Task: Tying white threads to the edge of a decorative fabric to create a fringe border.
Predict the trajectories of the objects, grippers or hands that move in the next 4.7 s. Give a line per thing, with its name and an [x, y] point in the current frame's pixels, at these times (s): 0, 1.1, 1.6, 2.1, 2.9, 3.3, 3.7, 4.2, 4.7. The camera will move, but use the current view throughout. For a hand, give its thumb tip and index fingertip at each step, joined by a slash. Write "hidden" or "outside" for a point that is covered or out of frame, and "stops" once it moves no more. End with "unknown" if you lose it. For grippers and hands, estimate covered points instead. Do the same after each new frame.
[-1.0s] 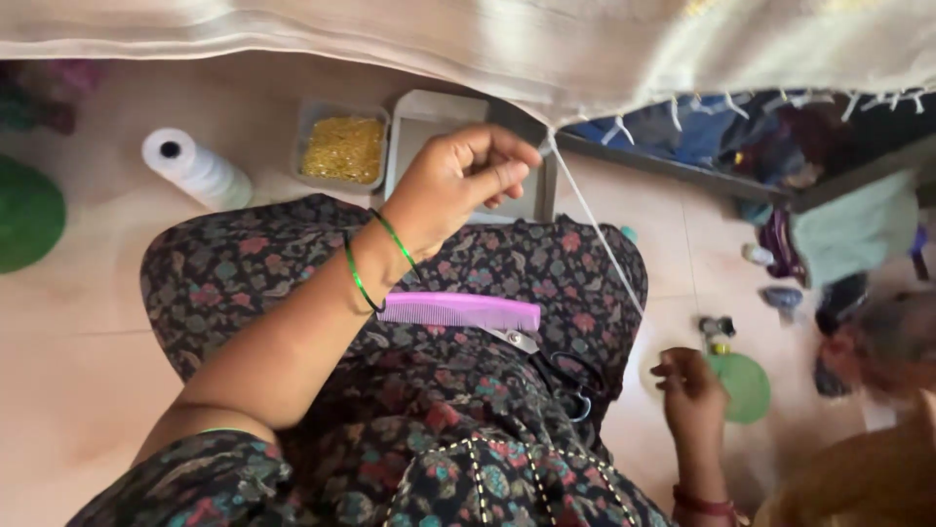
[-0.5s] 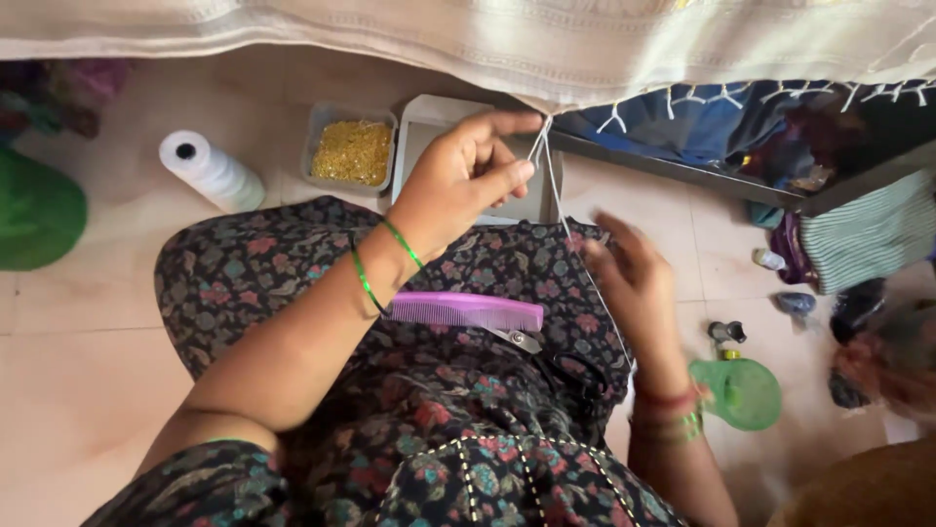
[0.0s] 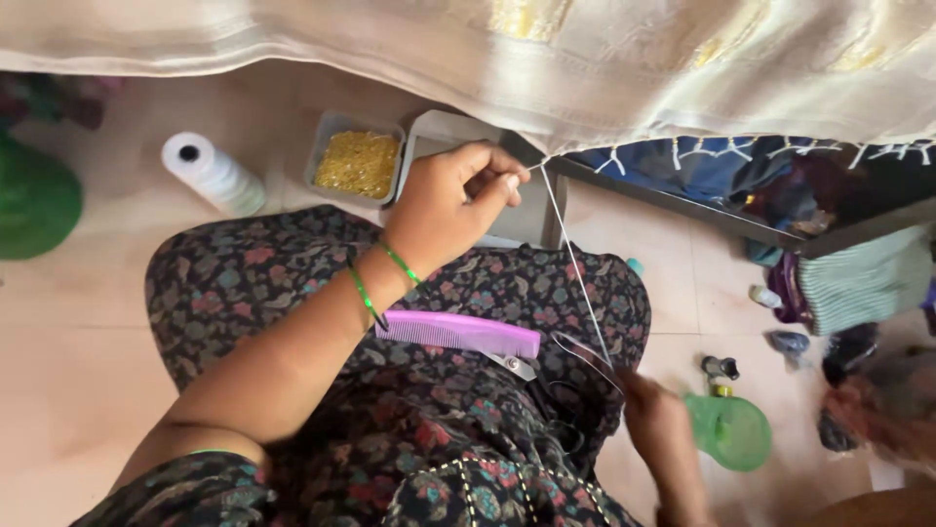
white thread strand: [573, 261] [531, 313] [560, 319] [537, 312] [595, 312] [564, 287] [555, 289] [546, 302] [567, 316]
left hand: [514, 182]/[521, 178] [538, 224]/[544, 223] [561, 239]/[572, 222] [532, 195]/[528, 194] [577, 244]/[568, 235] [549, 220]/[543, 225] [544, 211]/[535, 220] [563, 235]/[564, 235] [562, 248]/[566, 231]
right hand: [623, 390]/[615, 371] [619, 209]/[619, 204] [613, 225]/[614, 214] [563, 193]/[567, 171] [593, 237]/[603, 228] [600, 233]/[596, 231] [619, 229]/[614, 233] [592, 257]/[590, 257] [595, 217]/[605, 217]

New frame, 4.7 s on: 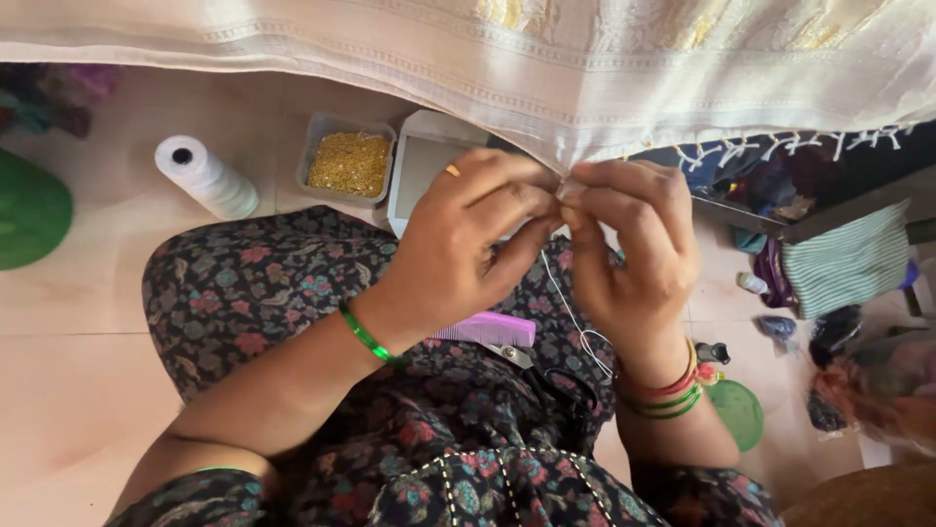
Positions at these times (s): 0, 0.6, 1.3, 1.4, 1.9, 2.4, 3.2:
white thread strand: [557, 290] [545, 287] [580, 290] [568, 292] [564, 280] [550, 244] [600, 279]
black-handled scissors: [534, 369] [534, 369] [534, 369] [534, 369] [534, 369] [534, 369] [574, 400]
left hand: [550, 226]/[554, 208] [525, 194]/[519, 184] [566, 221]/[562, 217] [574, 229]/[569, 222] [546, 206]/[538, 204] [533, 184]/[528, 189] [565, 174]/[567, 177]
right hand: [581, 194]/[590, 192] [563, 189]/[548, 172] [749, 212]/[738, 222] [648, 209]/[658, 197] [592, 228]/[595, 222] [608, 202]/[599, 201] [587, 455]/[594, 422]

